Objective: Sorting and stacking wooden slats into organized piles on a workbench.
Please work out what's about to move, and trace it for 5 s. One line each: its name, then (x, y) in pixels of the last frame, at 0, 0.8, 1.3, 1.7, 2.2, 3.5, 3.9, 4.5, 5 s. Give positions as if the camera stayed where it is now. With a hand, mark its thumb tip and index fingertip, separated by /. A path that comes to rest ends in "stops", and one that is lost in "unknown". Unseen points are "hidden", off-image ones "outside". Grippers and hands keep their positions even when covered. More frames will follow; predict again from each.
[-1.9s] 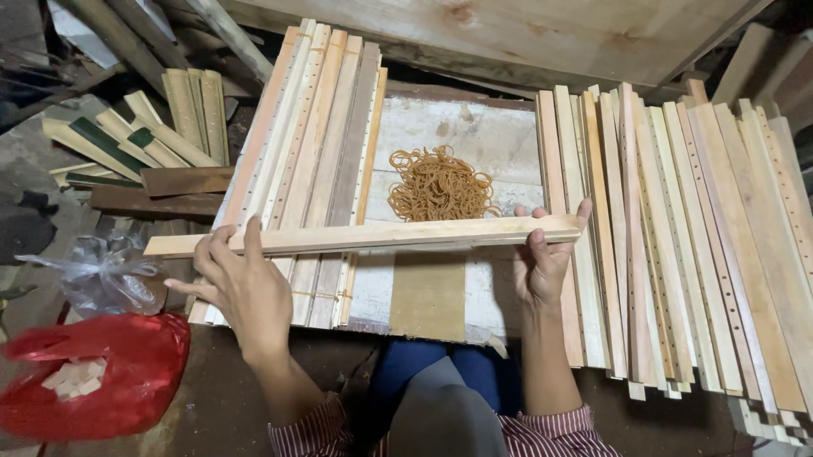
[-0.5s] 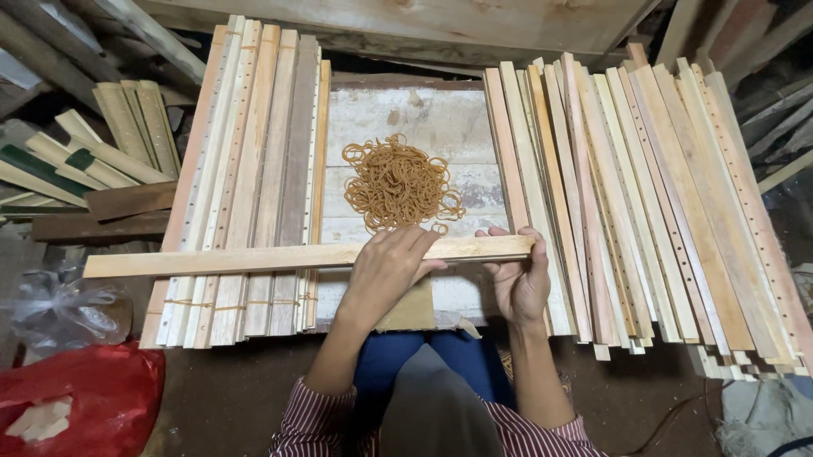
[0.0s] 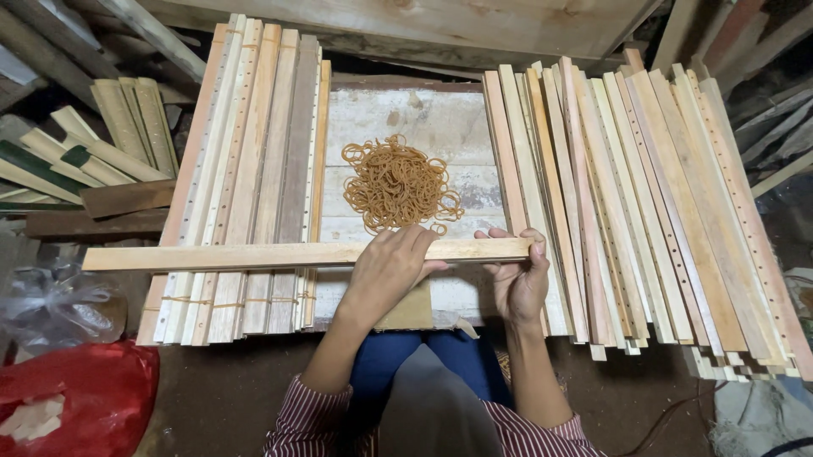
bundle of pale wooden slats: (309, 254) (308, 257) (318, 262) (328, 259) stops
tan rubber band: hidden hidden hidden (436, 192) (455, 195) (548, 258) (503, 256) (513, 257) (512, 261)
left hand: (442, 268)/(434, 238) (445, 271)/(435, 243) (439, 255)/(441, 253) (441, 263)/(444, 252) (442, 257)/(446, 249) (439, 257)/(445, 246) (442, 254)/(460, 233) (449, 263)/(457, 251) (444, 266)/(451, 257)
right hand: (541, 243)/(524, 236) (534, 246)/(523, 241) (547, 232)/(508, 219) (426, 193)/(428, 191) (453, 194)/(459, 187) (572, 268)/(564, 226) (475, 279)/(485, 277) (537, 270)/(536, 276) (530, 267)/(532, 239)

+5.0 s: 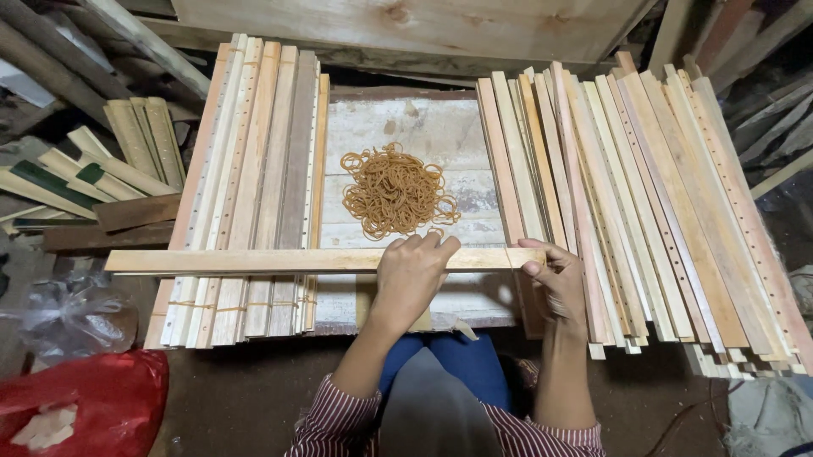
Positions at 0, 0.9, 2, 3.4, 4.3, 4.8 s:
bundle of pale wooden slats: (325, 261) (307, 259) (457, 137) (523, 142) (315, 234) (299, 239)
tan rubber band: (508, 259) hidden (479, 277) hidden (145, 254) (137, 256)
left hand: (441, 265)/(447, 256) (449, 262)/(459, 262) (491, 240)/(480, 210) (483, 279)/(471, 259) (221, 263)/(223, 239) (426, 230)/(430, 208)
right hand: (525, 264)/(528, 237) (483, 306)/(477, 257) (461, 300)/(462, 307) (521, 251)/(496, 227) (499, 211)/(500, 221) (504, 219)/(481, 205)

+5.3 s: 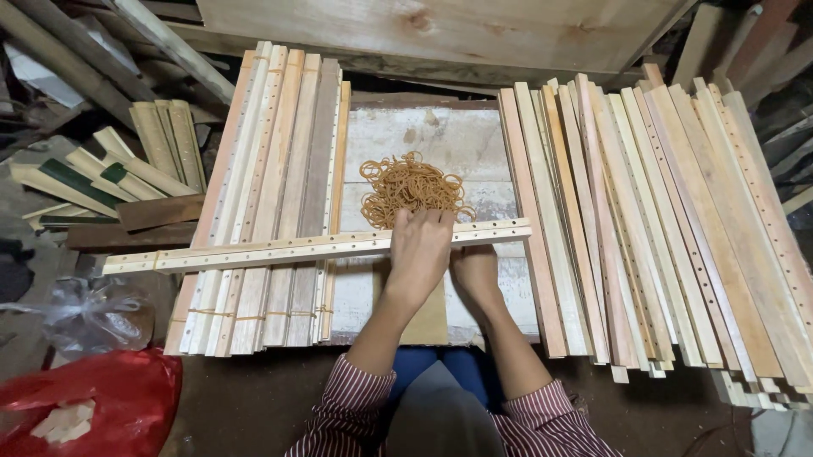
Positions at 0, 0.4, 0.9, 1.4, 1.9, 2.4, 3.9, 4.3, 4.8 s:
bundle of pale wooden slats: (318, 246) (316, 248) (315, 248) (320, 252) (333, 254) (333, 261) (343, 255) (345, 257) (337, 264)
tan rubber band: (156, 260) (154, 260) (153, 257) (155, 261) (168, 254) (167, 264) (176, 259) stops
tan rubber band: hidden hidden hidden (539, 248) (497, 259) (503, 265) (515, 258) (513, 263) (517, 282)
left hand: (439, 240)/(446, 228) (438, 244)/(447, 230) (442, 256)/(448, 236) (458, 263)/(454, 242) (477, 270)/(492, 247) (468, 280)/(477, 261) (491, 280)/(501, 245) (488, 284)/(501, 254) (488, 302)/(491, 263)
right hand: (452, 252)/(455, 247) (451, 246)/(451, 240) (488, 239)/(492, 258) (547, 270)/(543, 227) (478, 274)/(484, 248) (503, 282)/(498, 270) (562, 288)/(576, 275) (580, 283)/(552, 244) (512, 303)/(513, 272)

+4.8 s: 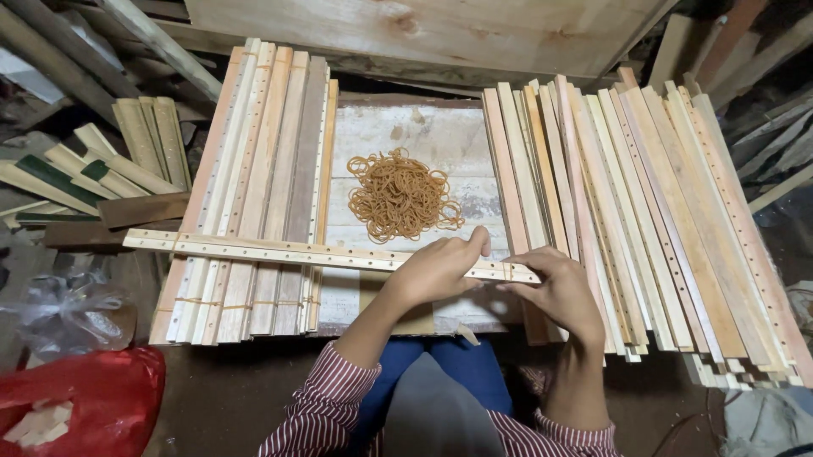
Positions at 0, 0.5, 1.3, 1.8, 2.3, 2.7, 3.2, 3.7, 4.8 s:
bundle of pale wooden slats: (330, 256) (319, 260) (407, 115) (347, 121) (148, 151) (189, 168) (194, 167) (208, 166) (208, 166)
tan rubber band: (175, 241) (178, 241) hidden hidden (139, 1) (212, 56) (214, 58) (239, 55) (239, 55)
tan rubber band: (507, 270) (496, 287) (399, 301) (337, 310) hidden hidden hidden hidden (190, 284)
left hand: (480, 289)/(481, 251) (474, 302)/(480, 263) (447, 264)/(432, 237) (349, 280)/(337, 238) (157, 268)/(162, 241) (164, 257)/(174, 237) (166, 257)/(172, 221) (194, 257)/(183, 217) (332, 255)/(321, 224)
right hand: (502, 291)/(503, 261) (490, 303)/(481, 278) (434, 290)/(432, 299) (362, 369)/(364, 308) (142, 364)/(104, 347) (149, 343)/(112, 323) (154, 349)/(131, 324) (145, 286)/(132, 262) (449, 301)/(449, 280)

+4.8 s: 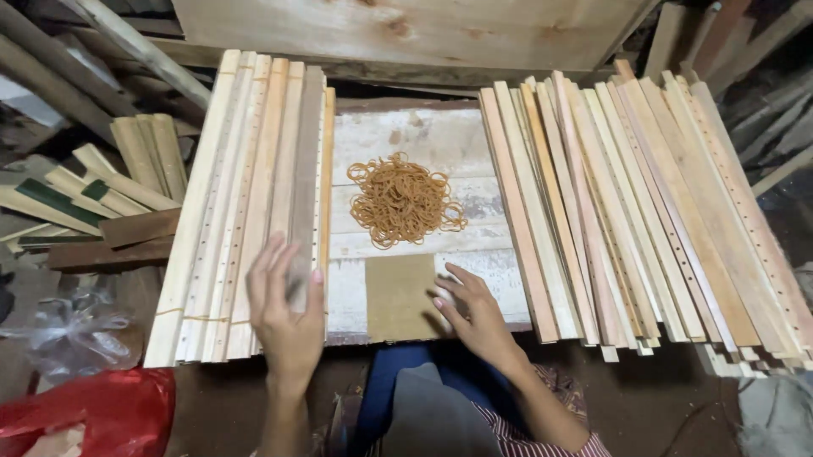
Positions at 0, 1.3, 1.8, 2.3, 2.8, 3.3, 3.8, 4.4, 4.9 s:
pale drilled wooden slat: (531, 203) (454, 185) (443, 202) stops
orange-tan wooden slat: (686, 209) (686, 209) (686, 209) (686, 209) (686, 209) (686, 209) (662, 177) (633, 168) (541, 137)
left hand: (314, 273)/(298, 245) (485, 284)/(469, 261) (468, 293)/(449, 265) (479, 289)/(475, 257) (668, 312)/(682, 290) (671, 309)/(703, 274) (697, 283)/(700, 270) (650, 271)/(635, 244) (541, 314)/(530, 275)
right hand: (436, 302)/(434, 281) (476, 305)/(488, 273) (461, 313)/(475, 280) (490, 306)/(491, 284) (745, 321)/(739, 313) (714, 310)/(735, 321) (698, 293)/(724, 304) (685, 249)/(664, 247) (529, 253)/(546, 238)

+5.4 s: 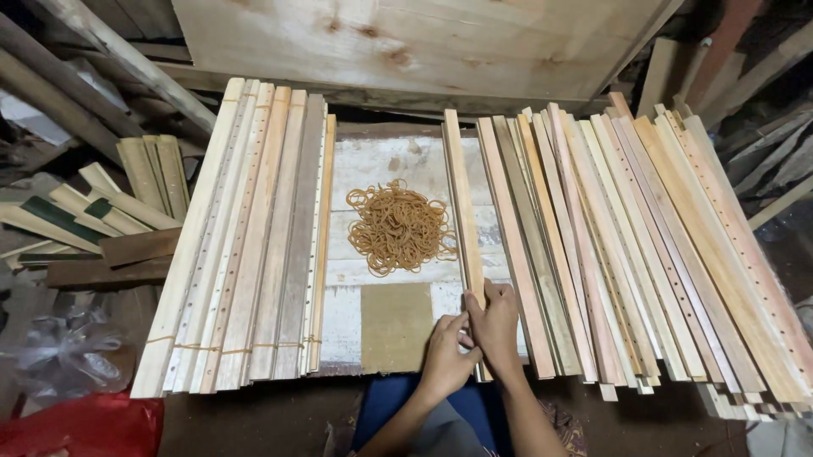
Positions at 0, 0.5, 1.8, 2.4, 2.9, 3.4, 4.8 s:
pale drilled wooden slat: (457, 235) (455, 237) (400, 265) (311, 274) (307, 275) (311, 278) (314, 286)
orange-tan wooden slat: (467, 228) (466, 234) (399, 278) (310, 285) (307, 286) (310, 290) (313, 300)
left hand: (479, 347)/(479, 324) (476, 350)/(474, 318) (225, 320)/(236, 291) (286, 280)/(296, 252) (440, 258)/(446, 258) (443, 273)/(451, 263) (473, 299)/(470, 267)
right hand: (469, 293)/(480, 285) (464, 295)/(474, 282) (578, 231)/(578, 217) (509, 243)/(513, 235) (522, 244)/(500, 235) (449, 267)/(454, 253) (481, 291)/(483, 273)

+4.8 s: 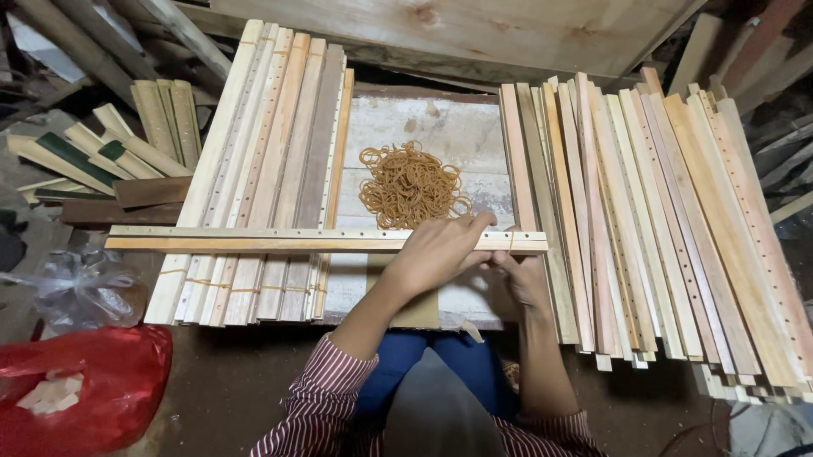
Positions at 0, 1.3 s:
right hand: (493, 255)/(496, 238) (521, 269)/(525, 238)

